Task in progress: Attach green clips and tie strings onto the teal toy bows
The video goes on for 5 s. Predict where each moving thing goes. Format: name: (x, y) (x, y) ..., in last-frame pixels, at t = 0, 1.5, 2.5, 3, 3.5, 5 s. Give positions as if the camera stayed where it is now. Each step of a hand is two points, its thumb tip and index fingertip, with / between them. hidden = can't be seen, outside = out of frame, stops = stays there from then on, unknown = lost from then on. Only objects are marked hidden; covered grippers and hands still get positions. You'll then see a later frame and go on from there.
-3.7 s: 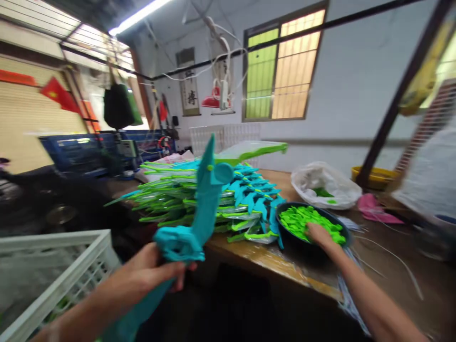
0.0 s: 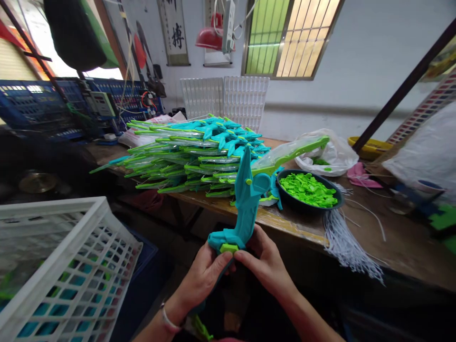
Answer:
teal toy bow with green limbs: (227, 241) (216, 238) (210, 237) (190, 230) (169, 223) (198, 261)
small green clip: (229, 249) (218, 244) (210, 242) hidden hidden hidden
left hand: (231, 249)/(232, 249) (221, 245)/(225, 246) (211, 236)/(216, 247) unknown
right hand: (235, 249)/(237, 231) (221, 245)/(228, 232) (245, 226)/(249, 222) (292, 188)/(295, 188) (292, 178)/(295, 182) (205, 259)/(199, 264)

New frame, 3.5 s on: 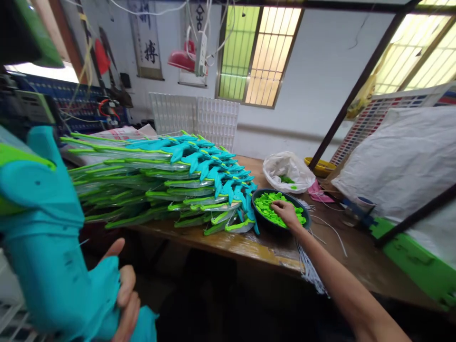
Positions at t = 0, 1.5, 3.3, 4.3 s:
teal toy bow with green limbs: (103, 299) outside outside (134, 316)
small green clip: hidden outside (166, 326) hidden
left hand: (109, 263)/(137, 250) (151, 299)/(166, 320) (162, 300)/(153, 316) (148, 279)/(141, 277)
right hand: (266, 200)/(269, 204) outside outside/(157, 341) (305, 253)/(308, 255)

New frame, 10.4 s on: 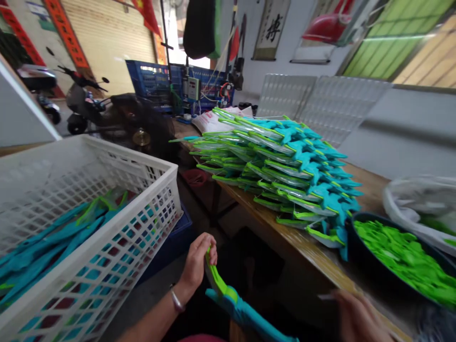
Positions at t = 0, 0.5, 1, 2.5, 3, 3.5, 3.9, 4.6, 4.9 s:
teal toy bow with green limbs: (274, 334) (249, 288) (233, 291) hidden (248, 337) outside (248, 341) outside outside
white string: (326, 296) (243, 283) (240, 288) outside (270, 296) (266, 296) (261, 296) stops
left hand: (212, 236)/(214, 247) (229, 252)/(231, 270) (234, 266)/(232, 287) (256, 255)/(256, 248) (261, 266)/(256, 276) (263, 269)/(260, 276) (258, 262)/(254, 273) (259, 265)/(253, 275) (260, 269)/(252, 277)
right hand: (325, 290)/(313, 283) (260, 280)/(244, 281) (256, 289)/(238, 289) (282, 281)/(269, 276) (286, 273)/(279, 277) (261, 266)/(265, 277) (260, 268)/(259, 274) (263, 270)/(260, 276) (264, 272)/(261, 280)

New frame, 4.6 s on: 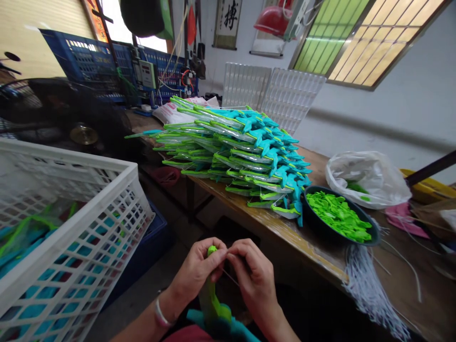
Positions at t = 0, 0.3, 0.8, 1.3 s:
right hand: (232, 252)/(229, 259) (233, 254)/(230, 262) (240, 251)/(236, 261) (227, 262)/(226, 261)

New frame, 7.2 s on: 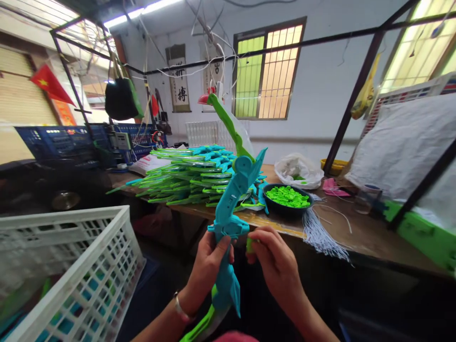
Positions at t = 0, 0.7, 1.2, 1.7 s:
teal toy bow with green limbs: (227, 228) (206, 224) (222, 217) (227, 215)
small green clip: (250, 245) (219, 225) (226, 214) (230, 217)
left hand: (231, 234)/(232, 239) (209, 226)/(211, 233) (227, 218)/(227, 225) (229, 217)/(230, 223)
right hand: (255, 242)/(248, 239) (222, 225)/(220, 222) (232, 217)/(226, 219) (232, 217)/(233, 207)

